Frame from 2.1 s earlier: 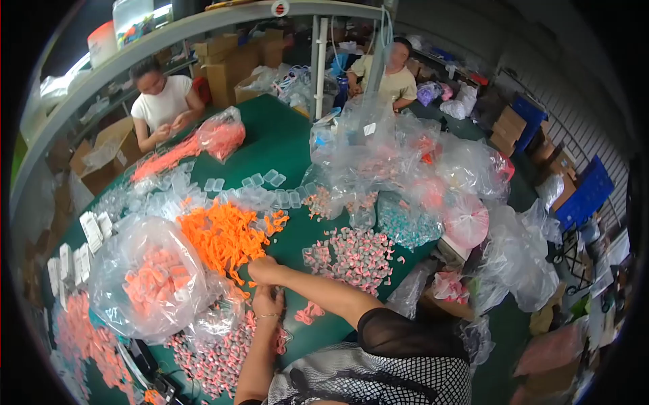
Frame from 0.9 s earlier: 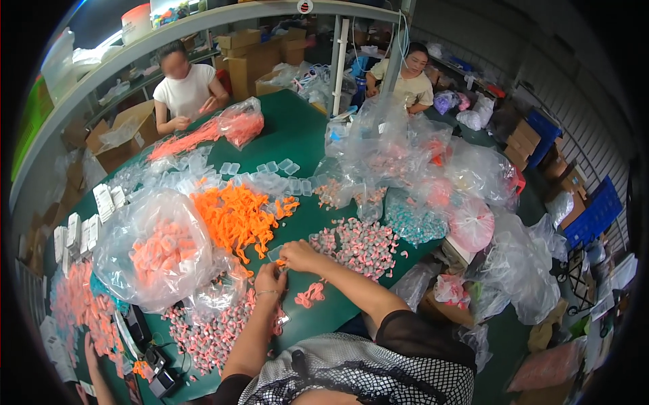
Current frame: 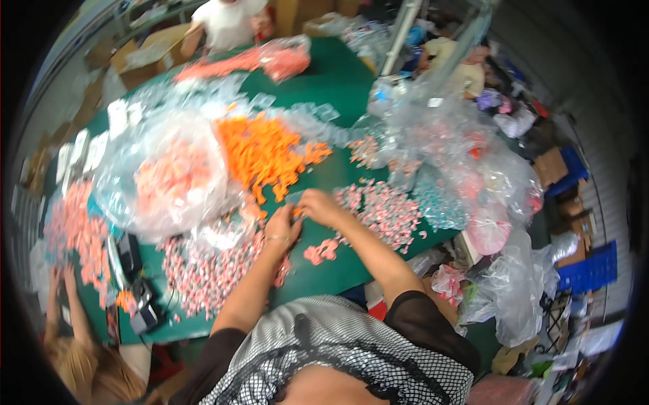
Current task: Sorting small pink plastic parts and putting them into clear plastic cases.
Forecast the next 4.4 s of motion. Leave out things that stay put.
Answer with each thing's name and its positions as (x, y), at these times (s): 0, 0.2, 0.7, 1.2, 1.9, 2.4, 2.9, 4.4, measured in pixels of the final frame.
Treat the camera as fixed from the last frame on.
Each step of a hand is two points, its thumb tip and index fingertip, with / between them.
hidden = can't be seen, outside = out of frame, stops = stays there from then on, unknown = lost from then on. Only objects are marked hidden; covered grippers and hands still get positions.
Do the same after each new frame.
clear plastic case: (294, 204) (298, 202) (303, 201) (303, 203) (298, 202) (299, 205) (298, 210) (273, 194)
left hand: (300, 221)/(293, 204) (302, 220)/(295, 204) (306, 217)/(299, 204) (306, 218)/(300, 204) (300, 219)/(292, 205) (300, 221)/(286, 194) (299, 211)/(296, 205) (262, 201)/(261, 194)
right hand: (303, 210)/(301, 208) (306, 208)/(304, 205) (313, 207)/(312, 204) (315, 210)/(311, 202) (305, 192)/(303, 185) (303, 198)/(304, 191) (306, 214)/(301, 205) (314, 199)/(312, 197)

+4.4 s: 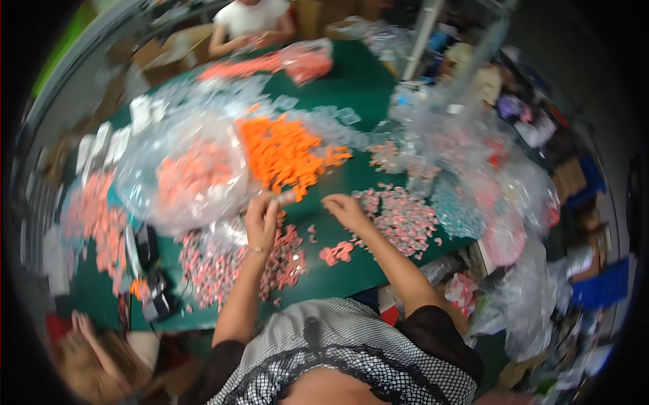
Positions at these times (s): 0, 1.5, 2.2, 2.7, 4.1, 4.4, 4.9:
clear plastic case: hidden (333, 135) (316, 205) stops
left hand: (275, 204)/(274, 198) (272, 226)/(272, 219) (277, 218)/(278, 216) (234, 227)/(234, 214) (249, 219)/(246, 217) (279, 212)/(282, 209) (317, 211)/(316, 207)
right hand: (326, 203)/(323, 202) (343, 136)/(342, 132) (331, 192)/(328, 185) (361, 166)/(360, 164) (348, 184)/(345, 182) (338, 200)/(334, 195) (325, 212)/(326, 207)

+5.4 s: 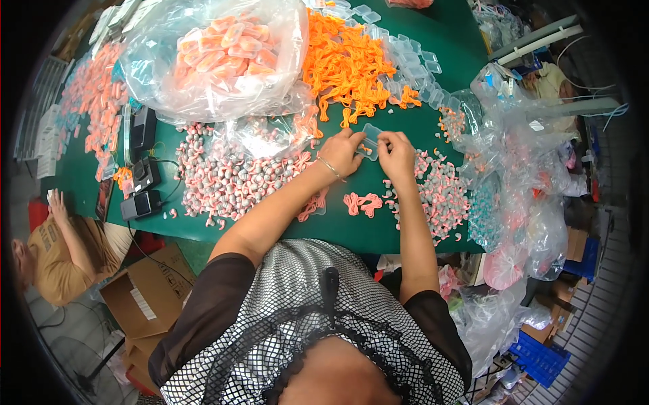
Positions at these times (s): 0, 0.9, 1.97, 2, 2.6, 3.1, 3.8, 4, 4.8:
clear plastic case: (369, 142) (371, 142) (368, 141) (368, 141) (373, 148) (365, 137) (193, 39) hidden hidden
clear plastic case: hidden hidden hidden hidden hidden hidden (400, 96) (394, 118) (373, 143)
orange cord bundle: hidden (378, 142) (368, 146) (369, 146) (374, 149) (365, 139) hidden hidden hidden
left hand: (359, 152)/(362, 136) (361, 157)/(363, 138) (361, 158)/(360, 138) (361, 158)/(360, 138) (365, 154)/(367, 135) (360, 141)/(357, 133) (210, 47)/(198, 39) (260, 77)/(259, 63) (360, 156)/(365, 144)
right hand: (377, 144)/(379, 139) (387, 146)/(386, 141) (377, 146)/(375, 136) (378, 144)/(377, 133) (377, 152)/(378, 139) (381, 127)/(378, 121) (399, 107)/(405, 84) (396, 128)/(398, 104) (396, 141)/(391, 128)

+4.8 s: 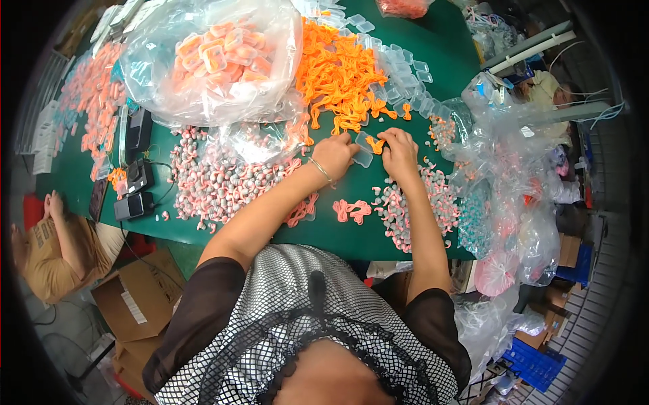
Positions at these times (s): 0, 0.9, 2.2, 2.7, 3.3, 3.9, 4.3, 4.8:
orange cord bundle: (372, 144) (356, 144) (358, 143) (358, 143) (358, 143) (363, 153) (358, 157) (359, 159)
left hand: (350, 162)/(355, 151) (353, 164)/(352, 158) (273, 128)/(273, 124) (347, 156)/(347, 150) (356, 163)/(356, 149) (352, 168)/(352, 148) (353, 168)/(352, 148) (354, 169)/(357, 142)
right hand: (386, 148)/(382, 135) (364, 144)/(365, 140) (426, 144)/(427, 140) (381, 155)/(379, 152) (369, 157)/(366, 150) (370, 155)/(372, 149) (367, 157)/(366, 150) (369, 152)/(371, 140)

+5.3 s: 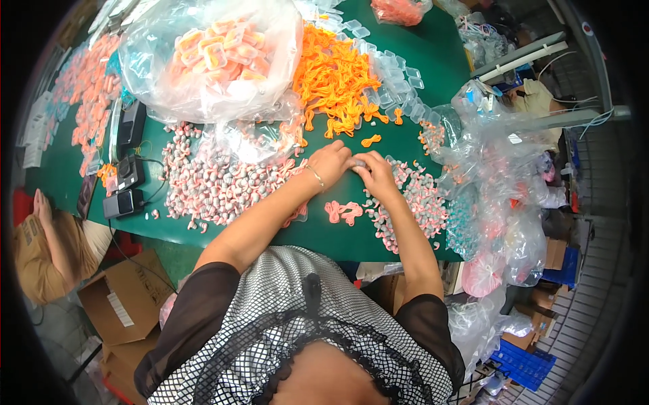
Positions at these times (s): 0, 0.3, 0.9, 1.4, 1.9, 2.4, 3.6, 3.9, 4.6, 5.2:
clear plastic case: (358, 162) (343, 137) (195, 40) hidden hidden hidden hidden hidden hidden hidden
clear plastic case: hidden hidden (411, 110) (343, 158) stops
orange cord bundle: (371, 141) (371, 141) (371, 141) (371, 141) (371, 141) (371, 141) (367, 142) (366, 143) (344, 164) (345, 165)
left hand: (352, 163)/(348, 156) (336, 134)/(328, 130) (205, 39)/(195, 34) (267, 127)/(268, 124) (263, 126)/(262, 123) (301, 150)/(300, 143) (336, 175)/(339, 154) (336, 176)/(339, 154) (337, 175)/(338, 155) (338, 176)/(338, 159)
right hand: (357, 169)/(357, 158) (388, 121)/(392, 107) (411, 117)/(415, 111) (356, 163)/(349, 160) (405, 147)/(402, 141) (416, 137)/(419, 134) (373, 142)/(371, 135) (370, 151)/(372, 143) (355, 153)/(358, 142) (354, 157)/(360, 147)

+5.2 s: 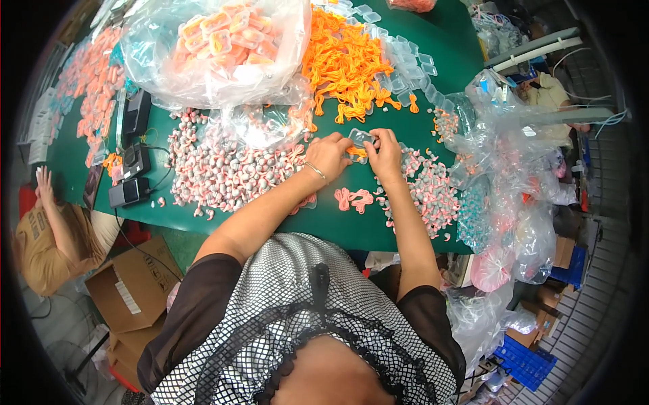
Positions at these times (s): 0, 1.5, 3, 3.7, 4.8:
clear plastic case: hidden hidden hidden (409, 101) (359, 144)
left hand: (349, 163)/(350, 145) (355, 153)/(352, 145) (234, 51)/(237, 42) (316, 153)/(319, 149) (261, 118)/(264, 112)
right hand: (366, 144)/(372, 133) (358, 162)/(362, 149) (359, 135)/(359, 134) (411, 114)/(412, 111) (359, 162)/(358, 157)

